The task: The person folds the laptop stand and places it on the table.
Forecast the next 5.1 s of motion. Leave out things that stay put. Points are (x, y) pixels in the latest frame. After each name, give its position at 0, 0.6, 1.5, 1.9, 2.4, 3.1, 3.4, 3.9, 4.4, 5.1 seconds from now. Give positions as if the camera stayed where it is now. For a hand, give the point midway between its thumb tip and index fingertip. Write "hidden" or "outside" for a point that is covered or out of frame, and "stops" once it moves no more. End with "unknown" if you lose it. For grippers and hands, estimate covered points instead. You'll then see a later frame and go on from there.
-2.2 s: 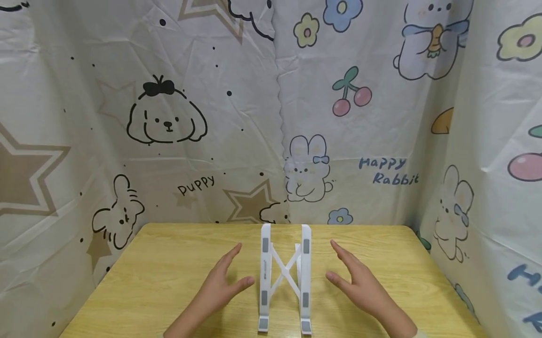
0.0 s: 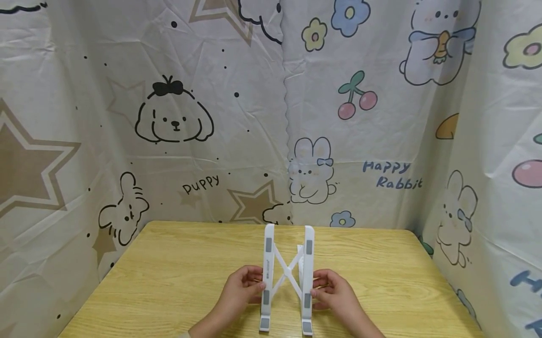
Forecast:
left hand: (265, 275) (266, 276) (266, 282) (267, 284) (268, 283) (271, 282) (273, 281) (276, 280) stops
right hand: (309, 280) (309, 281) (309, 283) (306, 283) (305, 283) (303, 283) (302, 282) (298, 280) (294, 278) (292, 281)

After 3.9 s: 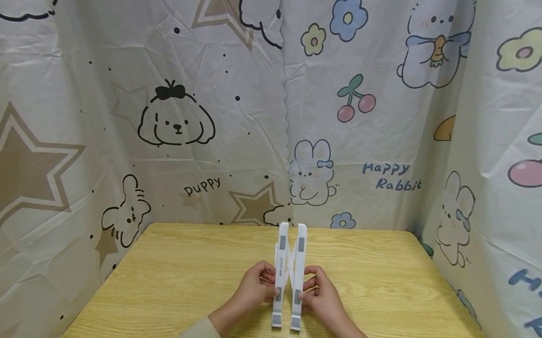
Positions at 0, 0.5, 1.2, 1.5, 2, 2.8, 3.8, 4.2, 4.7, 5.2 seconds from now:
white folding laptop stand: (290, 273) (290, 274) (288, 273) (288, 274) (288, 274) (296, 272) (301, 274) (302, 273) (307, 273) (308, 273)
left hand: (277, 281) (281, 280) (281, 282) (281, 290) (281, 301) (282, 296) (290, 310) (289, 309) (286, 303) (287, 304)
right hand: (299, 281) (295, 279) (293, 282) (304, 255) (294, 224) (304, 230) (310, 231) (313, 232) (320, 235) (321, 235)

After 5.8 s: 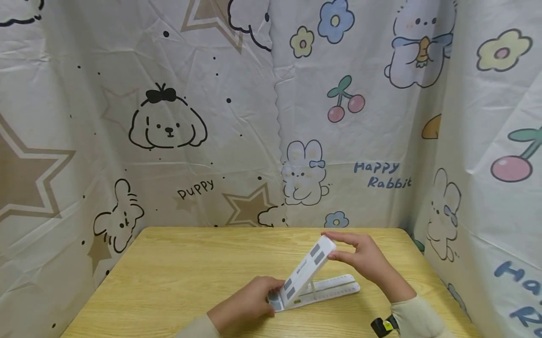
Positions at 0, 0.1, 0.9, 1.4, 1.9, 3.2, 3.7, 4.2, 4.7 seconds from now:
left hand: (281, 295) (281, 294) (279, 289) (294, 270) (320, 246) (329, 241) (328, 240) (326, 242) (323, 242)
right hand: (323, 241) (324, 243) (326, 245) (343, 254) (352, 279) (350, 289) (349, 298) (347, 300) (345, 304)

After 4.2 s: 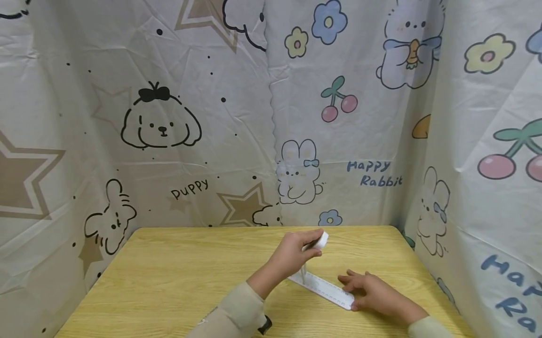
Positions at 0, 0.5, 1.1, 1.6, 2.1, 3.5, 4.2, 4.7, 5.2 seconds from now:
white folding laptop stand: (306, 274) (304, 274) (302, 275) (301, 277) (298, 277) (289, 280) (285, 279) stops
left hand: (321, 239) (318, 239) (316, 242) (313, 242) (310, 242) (294, 244) (284, 243) (279, 242) (275, 244)
right hand: (342, 296) (339, 300) (334, 300) (331, 304) (325, 307) (303, 317) (291, 319) (286, 319) (287, 319)

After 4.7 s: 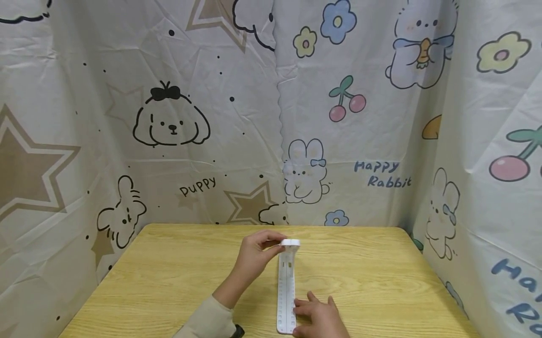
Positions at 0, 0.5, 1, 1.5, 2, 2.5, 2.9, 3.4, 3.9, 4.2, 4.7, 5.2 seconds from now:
left hand: (284, 241) (281, 242) (273, 253) (280, 264) (280, 275) (280, 275) (280, 272) (281, 268) (282, 260) (281, 253) stops
right hand: (291, 317) (291, 317) (302, 278) (293, 268) (292, 273) (292, 272) (292, 270) (292, 265) (291, 259) (291, 256) (290, 248) (291, 255)

